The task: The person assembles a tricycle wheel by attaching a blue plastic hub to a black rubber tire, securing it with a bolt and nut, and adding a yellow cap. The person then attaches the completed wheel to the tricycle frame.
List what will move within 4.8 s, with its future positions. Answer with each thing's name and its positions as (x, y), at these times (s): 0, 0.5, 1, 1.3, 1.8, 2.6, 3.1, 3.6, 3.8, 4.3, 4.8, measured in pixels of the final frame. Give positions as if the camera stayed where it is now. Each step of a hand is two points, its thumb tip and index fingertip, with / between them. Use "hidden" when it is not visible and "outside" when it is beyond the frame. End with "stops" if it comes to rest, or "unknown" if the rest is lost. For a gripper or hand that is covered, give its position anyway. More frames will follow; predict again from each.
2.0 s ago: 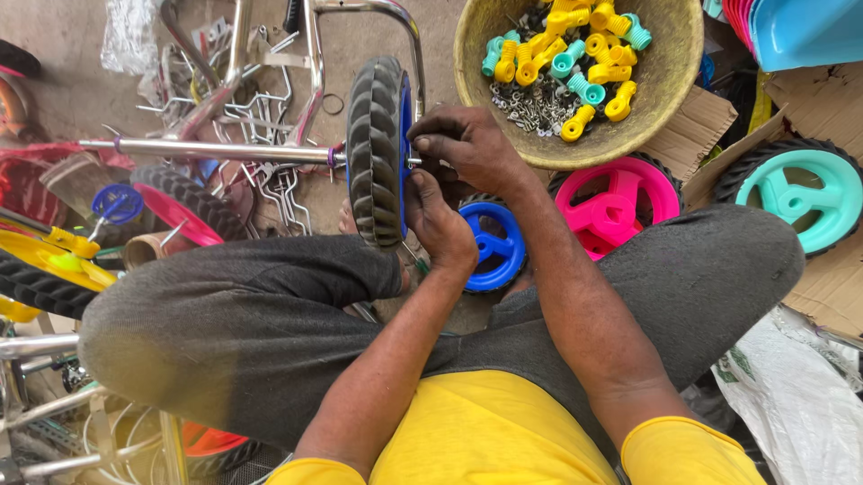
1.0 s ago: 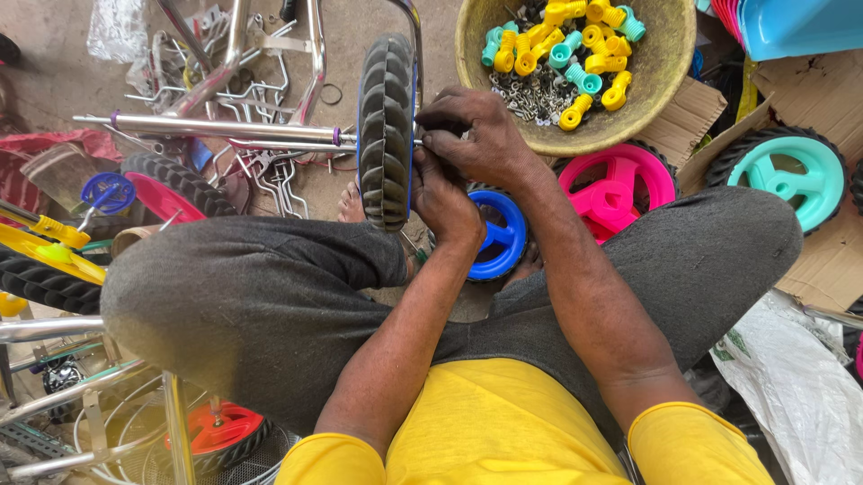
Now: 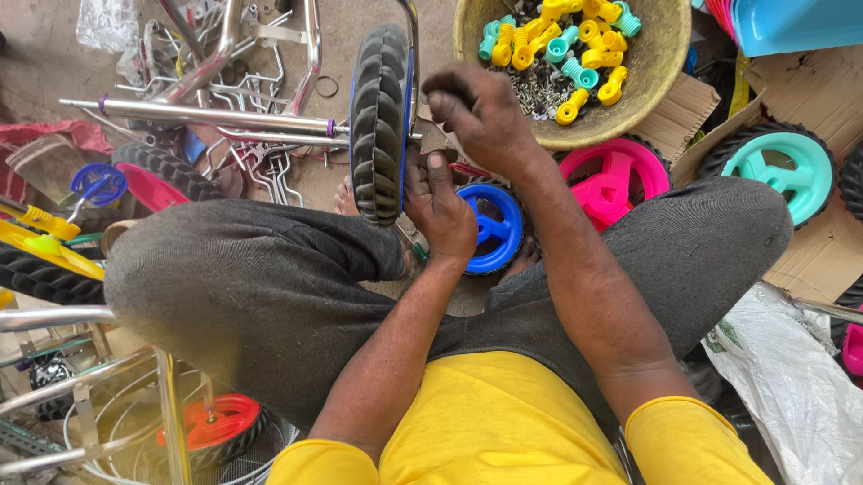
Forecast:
chrome tricycle frame: (243, 120) (243, 125) (237, 121) (237, 120) (186, 126) (176, 150) (184, 136) (193, 154) stops
blue wheel with black tire: (380, 127) (380, 130) (377, 127) (375, 130) (324, 154) (313, 183) (319, 175) (316, 188) stops
left hand: (434, 159)/(434, 140) (426, 156)/(430, 139) (428, 155)/(434, 138) (396, 156)/(415, 136) (359, 170)/(374, 166) (337, 202)/(347, 189) (345, 195)/(345, 188) (342, 216)/(355, 204) (342, 211)/(353, 203) (352, 196)/(359, 189) (352, 195)/(355, 186)
right hand: (431, 95)/(430, 90) (419, 131)/(413, 118) (419, 135)/(412, 123) (408, 146)/(406, 136) (361, 152)/(356, 148) (357, 179)/(349, 171) (350, 179)/(349, 172) (341, 187)/(336, 174) (342, 194)/(339, 182) (348, 183)/(339, 170) (358, 187)/(341, 177)

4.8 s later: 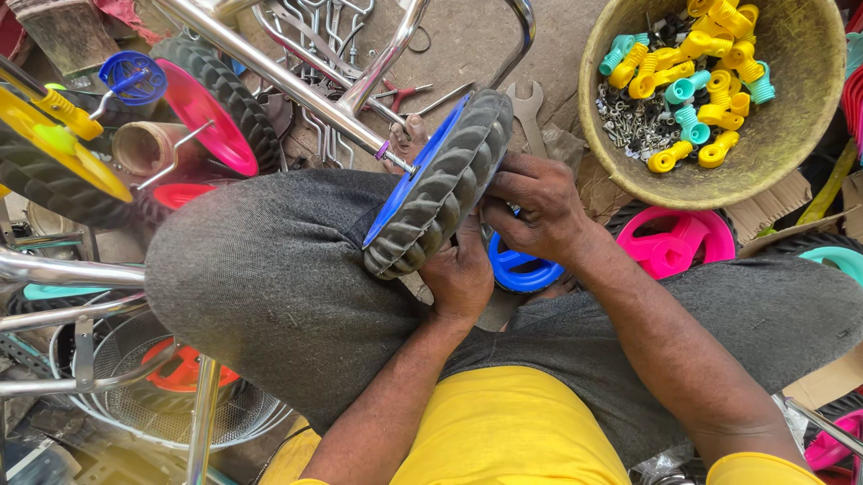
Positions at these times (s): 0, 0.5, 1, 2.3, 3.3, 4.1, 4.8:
left hand: (473, 208)/(474, 194) (478, 209)/(478, 193) (470, 207)/(468, 191) (470, 203)/(395, 172) (447, 208)/(464, 199) (448, 211)/(465, 211) (426, 206)/(441, 197)
right hand: (487, 204)/(475, 188) (494, 211)/(487, 198) (479, 208)/(475, 186) (490, 214)/(472, 202) (466, 200)/(460, 195) (466, 181)/(463, 184) (465, 221)/(479, 186)

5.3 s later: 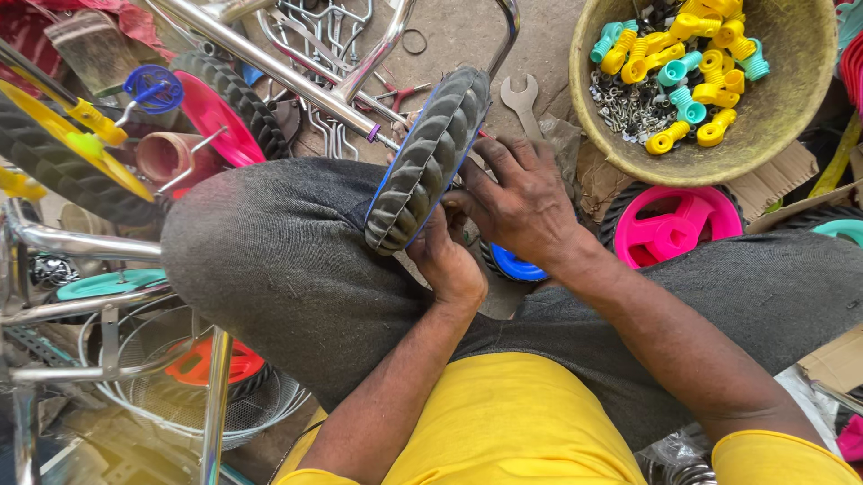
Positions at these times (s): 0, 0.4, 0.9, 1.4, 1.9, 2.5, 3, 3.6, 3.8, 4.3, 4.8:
chrome tricycle frame: (290, 79) (290, 72) (288, 71) (287, 74) (280, 72) (270, 64) (275, 69) (282, 71) (282, 70) (302, 72) (332, 103)
blue wheel with black tire: (427, 160) (426, 155) (429, 158) (428, 159) (420, 160) (417, 158) (419, 160) (425, 159) (424, 160) (440, 152) (472, 168)
left hand: (435, 205)/(430, 183) (441, 190)/(442, 171) (438, 200)/(431, 172) (450, 187)/(443, 176) (440, 185)/(443, 176) (428, 202)/(457, 196) (430, 197)/(439, 185) (454, 197)/(453, 197) (451, 195)/(451, 187) (511, 265)/(490, 257) (158, 4)/(193, 12)
right hand: (459, 200)/(461, 160) (454, 196)/(454, 167) (452, 184)/(458, 168) (460, 168)/(449, 166) (460, 161)/(446, 163) (458, 169)/(453, 174) (450, 195)/(449, 172) (443, 193)/(437, 171) (444, 192)/(435, 173) (460, 187)/(455, 179) (507, 205)/(512, 195)

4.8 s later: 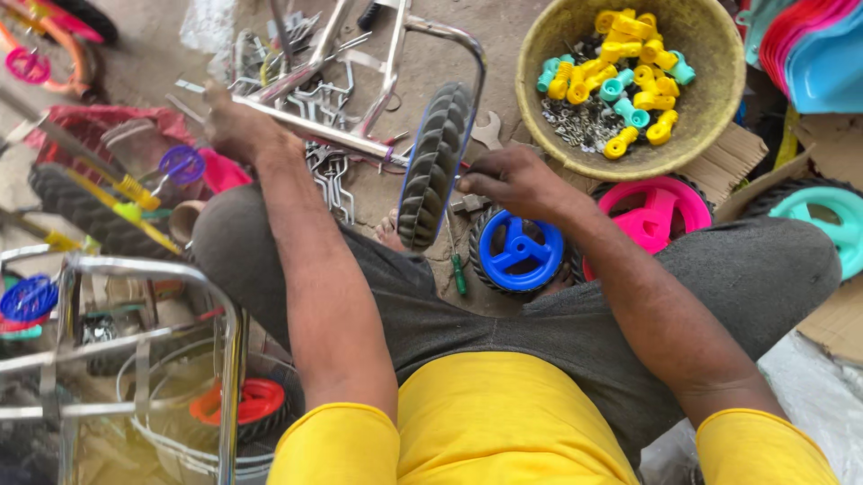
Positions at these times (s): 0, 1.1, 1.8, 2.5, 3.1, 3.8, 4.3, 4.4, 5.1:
chrome tricycle frame: (324, 128) (307, 116) (323, 62) (308, 72) (340, 52) (334, 41) (345, 26) (341, 27) (355, 53)
blue wheel with black tire: (436, 164) (441, 147) (430, 208) (453, 161) (424, 117) (419, 87) (431, 61) (429, 68) (447, 131)
left hand: (207, 80)/(230, 85) (151, 72)/(198, 50) outside/(345, 14) outside/(327, 15) (430, 14)/(434, 33) outside/(441, 8) outside outside outside/(444, 21)
right hand: (467, 189)/(473, 184) (515, 94)/(483, 119) (524, 159)/(514, 165) (480, 164)/(480, 165) (465, 209)/(473, 203) (466, 212)/(485, 204) (472, 198)/(471, 177) (473, 199)/(485, 172) (477, 154)/(489, 143)

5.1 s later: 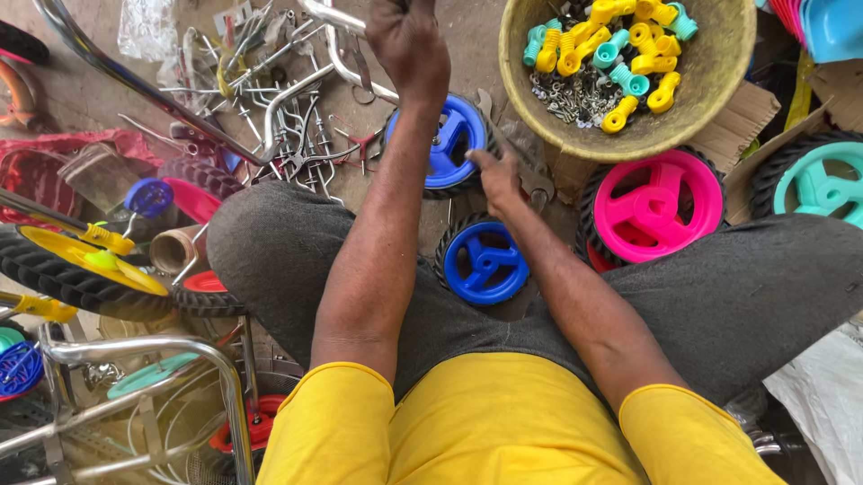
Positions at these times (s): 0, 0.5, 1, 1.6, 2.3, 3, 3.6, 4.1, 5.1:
chrome tricycle frame: (328, 67) (338, 59) (325, 41) (316, 25) (342, 28) (351, 28) stops
blue wheel with black tire: (440, 143) (456, 141) (447, 128) (445, 117) (456, 117) stops
left hand: outside/(422, 22) (475, 10)/(483, 21) outside/(453, 6) outside/(434, 23) outside (563, 58)/(555, 52) (552, 73)/(540, 70) (545, 79)/(542, 64) (573, 61)/(570, 45)
right hand: (469, 153)/(480, 137) (489, 121)/(510, 129) (479, 106)/(498, 100) (467, 120)/(495, 105) (550, 120)/(553, 103) (606, 105)/(604, 96) (634, 103)/(641, 103) (645, 43)/(646, 44) (635, 104)/(647, 105)

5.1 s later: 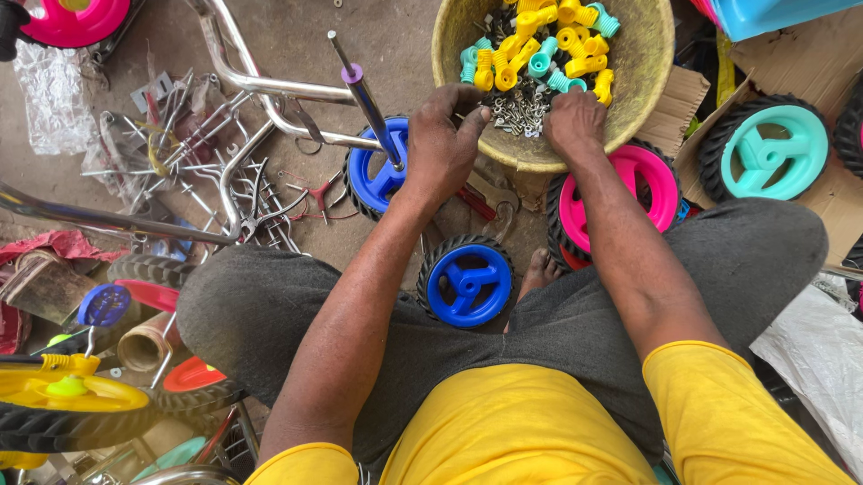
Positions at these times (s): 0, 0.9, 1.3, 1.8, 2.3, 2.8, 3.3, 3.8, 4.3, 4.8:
chrome tricycle frame: (272, 124) (272, 124) (262, 135) (285, 142) (256, 150) stops
blue wheel with black tire: (468, 283) (468, 283) (468, 283) (468, 283) (468, 283) (478, 285) (330, 26) (324, 57) (326, 57) (320, 62)
small metal washer: hidden hidden (322, 49) (352, 71) (351, 66) (351, 60) hidden hidden hidden hidden
left hand: (483, 112)/(477, 97) (319, 73)/(302, 43) (357, 79)/(346, 49) (358, 89)/(340, 52) (364, 94)/(350, 67) (270, 74)/(257, 60) (193, 73)/(173, 16) (244, 57)/(194, 2) (277, 25)/outside (272, 27)/outside
right hand: (553, 114)/(565, 112) (524, 44)/(523, 30) (337, 26)/(332, 6) (363, 83)/(367, 58) (477, 242)/(483, 222) (477, 253)/(471, 222) outside (387, 29)/outside (377, 41)/outside (372, 38)/outside

